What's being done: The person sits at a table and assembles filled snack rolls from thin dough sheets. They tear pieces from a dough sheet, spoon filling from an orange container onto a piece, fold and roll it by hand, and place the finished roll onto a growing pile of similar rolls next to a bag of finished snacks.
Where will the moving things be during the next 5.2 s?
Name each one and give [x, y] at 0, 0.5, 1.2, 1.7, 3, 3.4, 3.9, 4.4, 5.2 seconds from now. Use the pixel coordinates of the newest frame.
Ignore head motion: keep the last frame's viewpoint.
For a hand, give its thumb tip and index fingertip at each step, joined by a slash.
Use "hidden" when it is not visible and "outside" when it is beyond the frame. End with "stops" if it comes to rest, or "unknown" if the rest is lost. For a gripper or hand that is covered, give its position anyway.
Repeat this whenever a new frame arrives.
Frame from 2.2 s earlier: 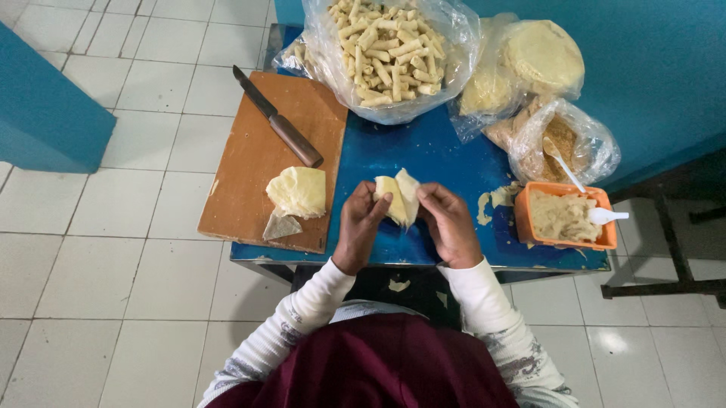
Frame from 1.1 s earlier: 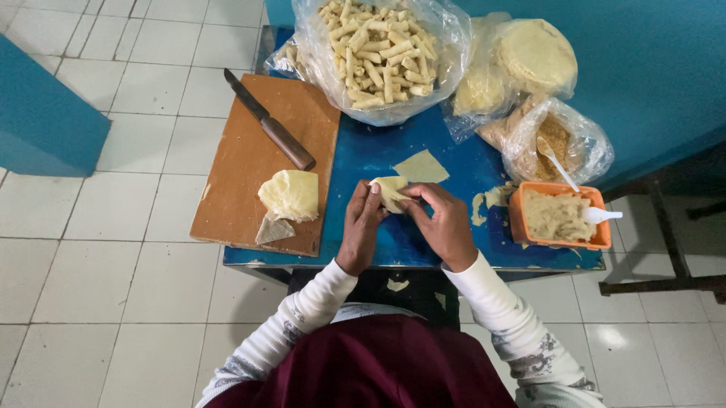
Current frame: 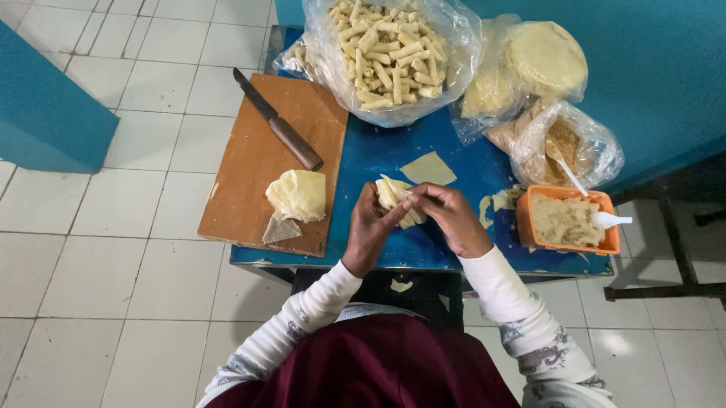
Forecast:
stack of thin dough squares: [396, 197] [384, 202] [388, 195] [398, 203] [399, 209] [403, 207] [400, 210] [399, 214] [384, 207]
thin dough square: hidden [456, 162] [426, 176] [428, 175] [428, 175] [428, 175] [428, 175] [428, 175] hidden
thin dough square: hidden hidden hidden hidden hidden hidden hidden [411, 218] [427, 178]
left hand: [409, 201]/[393, 193] [383, 201]/[378, 192] [372, 194]/[376, 188] [386, 198]/[393, 199] [396, 203]/[394, 204] [411, 208]/[399, 202] [404, 209]/[398, 203] [395, 207]/[396, 204] [375, 201]/[374, 199]
right hand: [413, 198]/[407, 201] [466, 157]/[462, 154] [428, 192]/[422, 178] [417, 198]/[418, 193] [428, 199]/[425, 199] [424, 206]/[418, 203] [421, 203]/[414, 204] [419, 212]/[412, 205] [431, 191]/[429, 186]

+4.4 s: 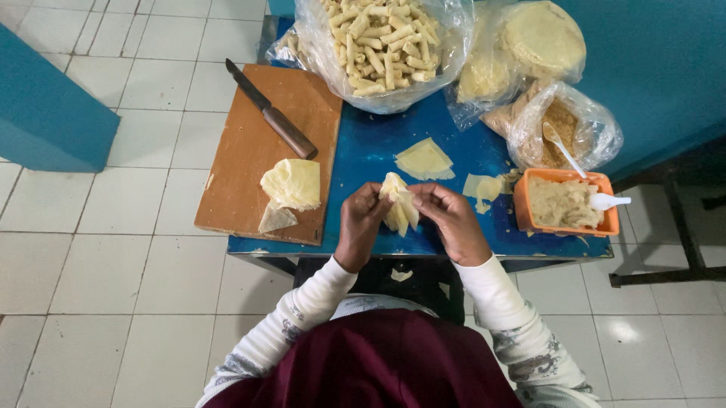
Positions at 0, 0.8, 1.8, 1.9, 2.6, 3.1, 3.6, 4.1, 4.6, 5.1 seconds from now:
stack of thin dough squares: [397, 203] [381, 196] [387, 197] [383, 196] [386, 195] [393, 203] [382, 198] [390, 193] [396, 194] [397, 199]
thin dough square: [410, 206] [424, 166] [421, 165] [421, 165] hidden hidden hidden hidden hidden hidden
thin dough square: hidden hidden [426, 185] [444, 163] [425, 174] [426, 171] hidden hidden hidden hidden
thin dough square: hidden hidden hidden hidden hidden [413, 198] [421, 179] stops
left hand: [393, 195]/[394, 193] [372, 190]/[371, 188] [375, 186]/[375, 190] [370, 189]/[373, 189] [376, 186]/[376, 187] [394, 193]/[389, 194] [374, 192]/[364, 183] [370, 188]/[370, 181] [382, 190]/[388, 184] [393, 194]/[388, 194]
right hand: [417, 200]/[410, 193] [429, 179]/[427, 174] [447, 176]/[445, 174] [458, 159]/[460, 153] [423, 189]/[422, 181] [417, 193]/[416, 194] [429, 181]/[432, 177] [428, 195]/[423, 186] [406, 194]/[409, 190] [428, 190]/[425, 191]

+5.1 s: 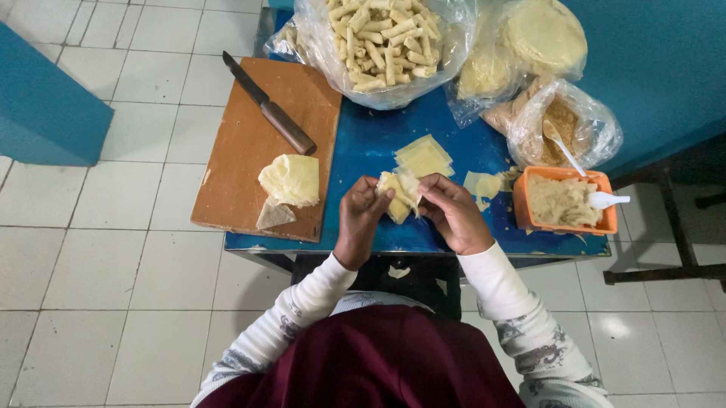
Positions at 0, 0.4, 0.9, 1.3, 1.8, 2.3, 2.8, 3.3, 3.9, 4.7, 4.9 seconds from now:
stack of thin dough squares: [396, 196] [375, 190] [382, 191] [393, 205] [371, 193] [380, 194] [400, 194] [398, 207] [381, 195] [394, 196] [399, 202]
thin dough square: [410, 190] [452, 152] [424, 184] [423, 178] hidden hidden hidden hidden hidden hidden hidden
thin dough square: hidden hidden hidden [406, 194] [421, 185] [423, 191] hidden hidden hidden hidden hidden
left hand: [392, 190]/[387, 191] [366, 186]/[362, 182] [376, 186]/[369, 185] [397, 193]/[388, 194] [359, 182]/[361, 183] [365, 186]/[371, 186] [384, 188]/[396, 192] [401, 197]/[397, 199] [372, 184]/[372, 187] [401, 198]/[391, 198] [409, 207]/[393, 201]
right hand: [427, 187]/[424, 188] [460, 163]/[462, 160] [421, 203]/[419, 193] [411, 203]/[411, 195] [434, 190]/[428, 180] [427, 209]/[423, 199] [404, 202]/[410, 192] [430, 197]/[428, 198] [435, 218]/[429, 207] [401, 207]/[404, 200] [409, 209]/[405, 210]

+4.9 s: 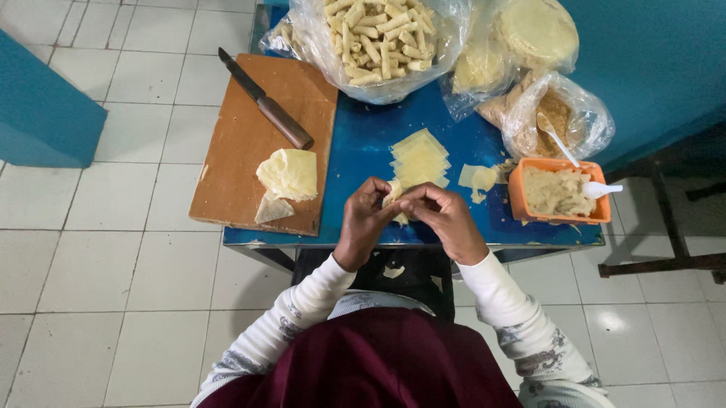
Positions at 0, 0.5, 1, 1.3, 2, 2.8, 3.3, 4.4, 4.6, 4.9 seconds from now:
stack of thin dough squares: [396, 197] [394, 194] [392, 198] [390, 197] [393, 199] [391, 196] [378, 187] [393, 195] [383, 190] [373, 189]
thin dough square: hidden hidden [409, 195] [409, 192] [414, 198] [416, 195] [414, 201] [417, 205] [418, 206] hidden
thin dough square: hidden hidden hidden hidden hidden hidden hidden [430, 191] [437, 176] [415, 209]
left hand: [406, 202]/[390, 196] [397, 189]/[389, 190] [399, 194]/[393, 192] [400, 193]/[393, 187] [407, 199]/[393, 187] [407, 196]/[396, 173] [367, 172]/[366, 171] [373, 182]/[377, 184] [374, 184]/[365, 183] [372, 184]/[353, 181]
right hand: [406, 203]/[402, 204] [399, 210]/[408, 196] [422, 189]/[418, 190] [427, 191]/[419, 187] [415, 217]/[418, 187] [432, 195]/[425, 191] [426, 213]/[421, 205] [442, 183]/[440, 179] [448, 188]/[447, 183] [429, 227]/[418, 213]

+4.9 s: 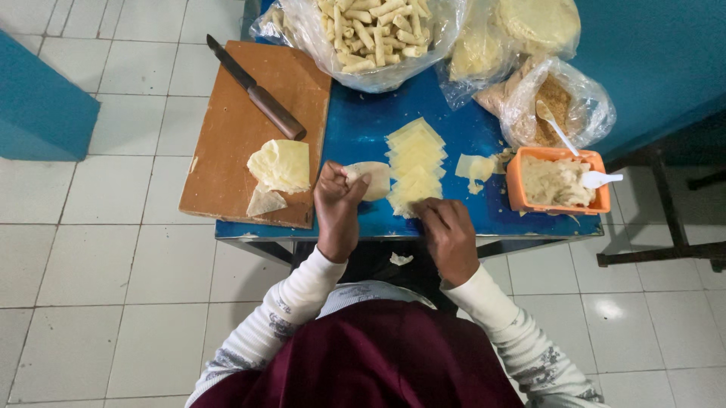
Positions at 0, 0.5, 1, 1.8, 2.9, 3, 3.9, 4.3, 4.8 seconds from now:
stack of thin dough squares: [369, 180] [383, 188] [406, 217] [416, 219] stops
left hand: [367, 175]/[348, 172] [379, 187]/[366, 168] [401, 213]/[389, 189] [411, 250]/[412, 221] [405, 249]/[409, 223] [406, 248]/[409, 223] [403, 247]/[408, 222] [404, 248]/[410, 223] [402, 247]/[401, 217]
right hand: [426, 218]/[415, 204] [411, 224]/[413, 207] [423, 212]/[429, 210] [461, 208]/[462, 207] [569, 222]/[575, 205] [570, 224]/[575, 205] [564, 226]/[572, 205] [556, 221]/[570, 207] [452, 222]/[415, 197]

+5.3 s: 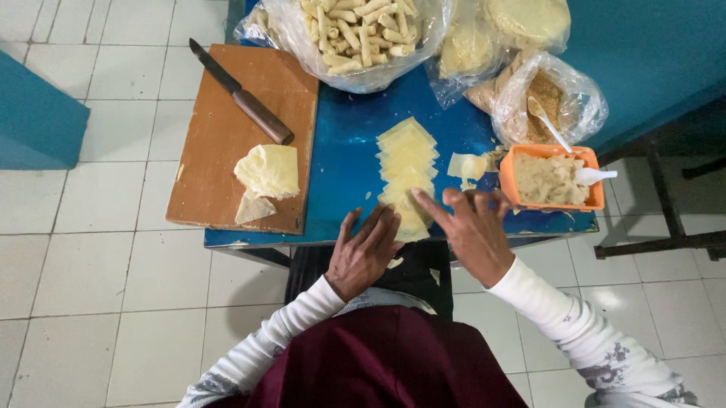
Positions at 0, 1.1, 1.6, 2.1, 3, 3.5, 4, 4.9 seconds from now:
left hand: [399, 243]/[395, 216] [403, 223]/[396, 190] [396, 221]/[393, 189] [396, 221]/[393, 191] [406, 205]/[396, 182] [407, 202]/[396, 178] [408, 198]/[397, 176] [407, 196]/[391, 175]
right hand: [455, 216]/[419, 192] [444, 195]/[405, 170] [453, 217]/[412, 195] [454, 212]/[425, 188] [449, 169]/[415, 147] [448, 161]/[413, 139] [443, 160]/[400, 142] [564, 221]/[567, 210]

